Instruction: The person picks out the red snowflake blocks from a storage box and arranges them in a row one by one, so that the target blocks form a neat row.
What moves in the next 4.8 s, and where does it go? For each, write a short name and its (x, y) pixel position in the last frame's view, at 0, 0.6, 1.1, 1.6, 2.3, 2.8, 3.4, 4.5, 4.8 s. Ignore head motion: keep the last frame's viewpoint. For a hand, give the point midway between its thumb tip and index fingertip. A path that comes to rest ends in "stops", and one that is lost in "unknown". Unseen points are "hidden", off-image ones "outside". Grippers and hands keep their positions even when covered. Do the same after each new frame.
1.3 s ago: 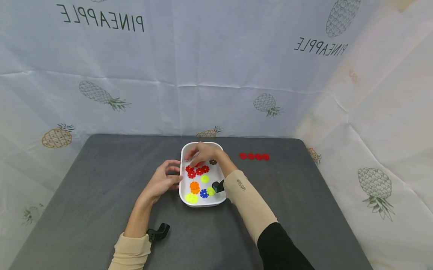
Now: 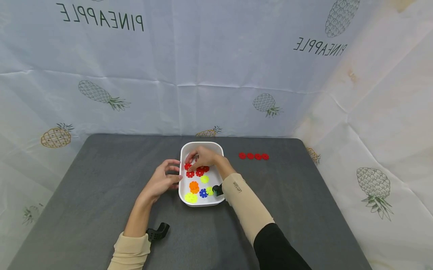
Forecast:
red snowflake block: (187, 167) (188, 165) (192, 156) (222, 142) (265, 151) (271, 156) stops
right hand: (186, 169) (186, 167) (190, 157) (220, 142) (266, 149) (272, 154) (268, 150) (200, 152) (193, 161)

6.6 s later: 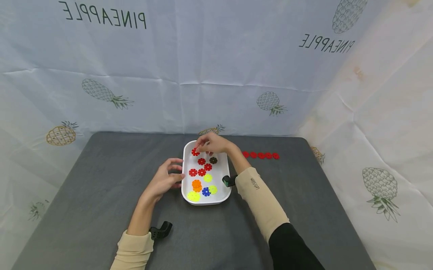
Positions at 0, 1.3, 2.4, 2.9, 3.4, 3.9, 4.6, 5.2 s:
red snowflake block: (196, 151) (236, 152) stops
red snowflake block: (202, 161) (202, 161) (202, 161) (202, 161) (202, 161) (201, 161) (197, 163) (192, 164)
right hand: (196, 151) (237, 150) (232, 144) (212, 141) (197, 157) (197, 164) (197, 163) (192, 166)

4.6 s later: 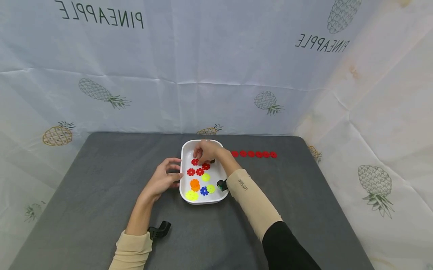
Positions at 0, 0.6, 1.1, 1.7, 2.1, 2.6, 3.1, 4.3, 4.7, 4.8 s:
red snowflake block: (195, 162) (190, 163) (191, 163) (188, 162) (194, 151) (220, 141) (233, 155) (235, 162) stops
right hand: (195, 163) (190, 165) (190, 165) (188, 162) (194, 150) (220, 141) (234, 154) (234, 160) (224, 151) (218, 149)

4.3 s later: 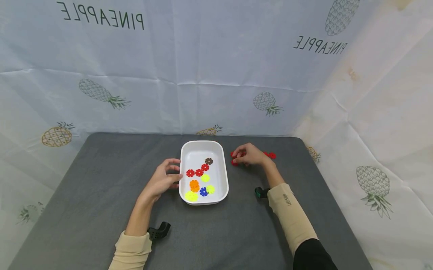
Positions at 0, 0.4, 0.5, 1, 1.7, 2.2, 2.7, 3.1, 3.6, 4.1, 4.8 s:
red snowflake block: (190, 173) (190, 173) (190, 173) (190, 173) (189, 172) (189, 163) (189, 163) (188, 160) (189, 154) (196, 141) (230, 142)
right hand: (233, 160) (224, 151) (218, 149) (191, 164) (188, 173) (188, 164) (187, 164) (186, 161) (186, 155) (194, 144) (229, 143)

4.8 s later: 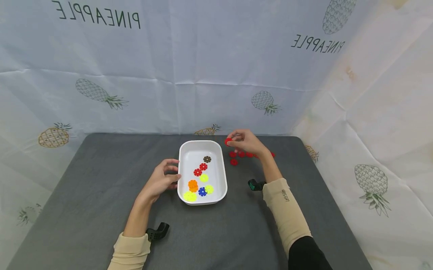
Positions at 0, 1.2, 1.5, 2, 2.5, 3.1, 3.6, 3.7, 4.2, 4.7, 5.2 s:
red snowflake block: (229, 141) (243, 161) stops
red snowflake block: (198, 173) (198, 173) (198, 173) (198, 173) (198, 173) (191, 167) (188, 164) (188, 162) (187, 160) (188, 161) (193, 151)
right hand: (227, 142) (242, 160) (237, 155) (216, 146) (191, 163) (191, 168) (188, 166) (188, 165) (185, 163) (186, 163) (191, 149)

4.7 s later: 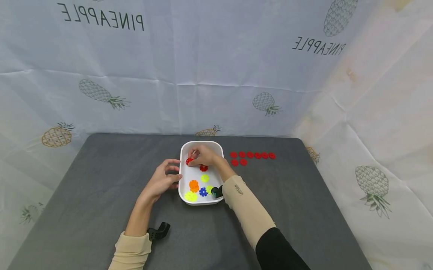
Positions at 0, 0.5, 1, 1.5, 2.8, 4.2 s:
red snowflake block: (189, 161) (194, 151) (221, 143) (244, 155) (251, 163) (251, 163)
right hand: (187, 163) (192, 150) (219, 141) (245, 152) (242, 152) (196, 167)

